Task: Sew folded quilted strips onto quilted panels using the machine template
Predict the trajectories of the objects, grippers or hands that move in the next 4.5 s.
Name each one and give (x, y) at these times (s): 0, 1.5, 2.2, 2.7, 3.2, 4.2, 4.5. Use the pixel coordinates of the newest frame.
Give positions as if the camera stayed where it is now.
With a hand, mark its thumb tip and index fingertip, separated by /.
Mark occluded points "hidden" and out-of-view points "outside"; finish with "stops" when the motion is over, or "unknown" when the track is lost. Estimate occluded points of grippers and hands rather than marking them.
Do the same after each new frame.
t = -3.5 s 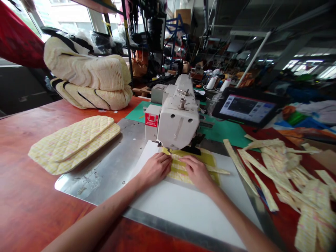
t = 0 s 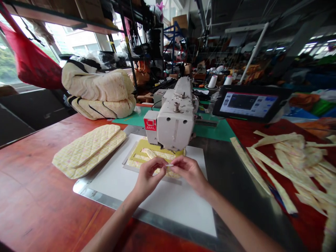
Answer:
yellow quilted fabric strip: (156, 159) (158, 159) (160, 151) (158, 151) (157, 151) (156, 153) (154, 153)
left hand: (168, 167)/(167, 168) (174, 168)/(174, 168) (174, 165)/(175, 166) (173, 163)/(176, 161) stops
right hand: (171, 168)/(172, 164) (176, 167)/(175, 166) (187, 162)/(185, 160) (186, 162)/(184, 161) (185, 163)/(183, 163) (182, 162)/(176, 158) (181, 161)/(174, 157)

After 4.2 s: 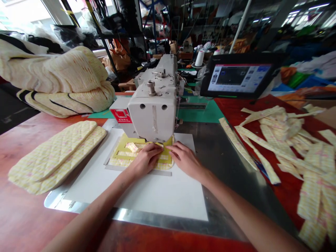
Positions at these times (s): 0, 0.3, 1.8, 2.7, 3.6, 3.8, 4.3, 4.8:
yellow quilted fabric strip: (139, 148) (138, 148) (141, 147) (139, 145) (179, 147) (179, 147) (179, 147) hidden
yellow quilted panel: (140, 155) (140, 155) (140, 155) (140, 155) (140, 155) (140, 155) (182, 158) hidden
left hand: (157, 154)/(166, 152) (156, 155)/(166, 151) (156, 155)/(161, 152) (153, 154)/(156, 155) (132, 189)/(138, 214) (132, 195)/(139, 218) (148, 195)/(145, 201) (136, 209)/(149, 175)
right hand: (171, 152)/(164, 149) (169, 151)/(161, 148) (175, 153)/(165, 152) (173, 156)/(165, 157) (197, 157)/(198, 161) (214, 155)/(213, 157) (213, 160)/(213, 159) unknown

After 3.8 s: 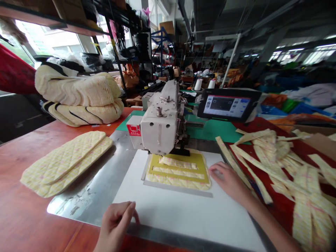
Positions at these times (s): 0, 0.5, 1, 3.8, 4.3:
yellow quilted panel: (65, 157) (65, 157) (65, 157) (185, 203) (180, 174)
left hand: (134, 201)/(138, 227) (149, 202)/(145, 209) (138, 213)/(150, 185) (145, 235)/(158, 221) (151, 183)/(157, 180)

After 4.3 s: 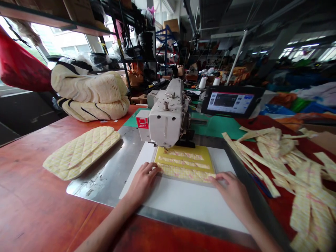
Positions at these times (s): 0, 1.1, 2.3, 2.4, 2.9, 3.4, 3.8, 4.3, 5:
yellow quilted fabric strip: (239, 153) (239, 153) (227, 166) (208, 179) (186, 211) (185, 198) (185, 220) (187, 217) (190, 155)
left hand: (157, 172)/(162, 170) (155, 175)/(159, 170) (175, 182)/(175, 184) (177, 177)/(180, 176) (187, 181)/(188, 181) (182, 183)/(180, 180) (182, 180)/(179, 180) (181, 179)/(175, 179) (159, 176)/(160, 175)
right hand: (212, 176)/(215, 180) (209, 176)/(214, 180) (234, 171)/(230, 170) (218, 189)/(212, 190) (188, 186)/(187, 184) (184, 182)/(185, 179) (186, 180)/(185, 183) (183, 178)/(182, 179) (169, 157)/(167, 160)

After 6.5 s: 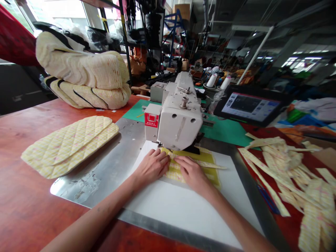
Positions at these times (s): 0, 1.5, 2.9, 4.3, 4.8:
yellow quilted fabric strip: (200, 164) (198, 163) (166, 153) (160, 157) (161, 155)
left hand: (169, 163)/(169, 161) (163, 169)/(166, 164) (177, 179)/(174, 188) (172, 176)/(179, 174) (173, 169)/(177, 166)
right hand: (183, 165)/(171, 159) (184, 164)/(172, 159) (190, 160)/(187, 153) (179, 172)/(175, 175) (179, 165)/(176, 163)

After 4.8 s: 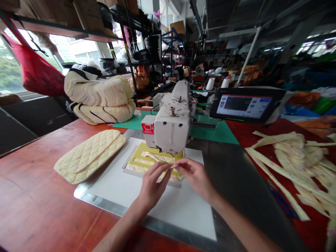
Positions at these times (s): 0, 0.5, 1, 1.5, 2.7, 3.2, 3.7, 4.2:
yellow quilted fabric strip: (160, 159) (160, 159) (159, 158) (159, 157) (156, 153) stops
left hand: (170, 171)/(174, 168) (167, 170)/(168, 170) (170, 171)/(169, 171) (177, 163)/(175, 164) (174, 166)/(178, 164) (175, 167)/(177, 167) (168, 168)/(178, 164) (167, 165)/(175, 162)
right hand: (175, 167)/(175, 166) (173, 168)/(173, 167) (176, 169)/(173, 170) (178, 165)/(177, 165) (187, 162)/(186, 159) (187, 162)/(186, 160) (185, 164)/(179, 162) (181, 166)/(173, 163)

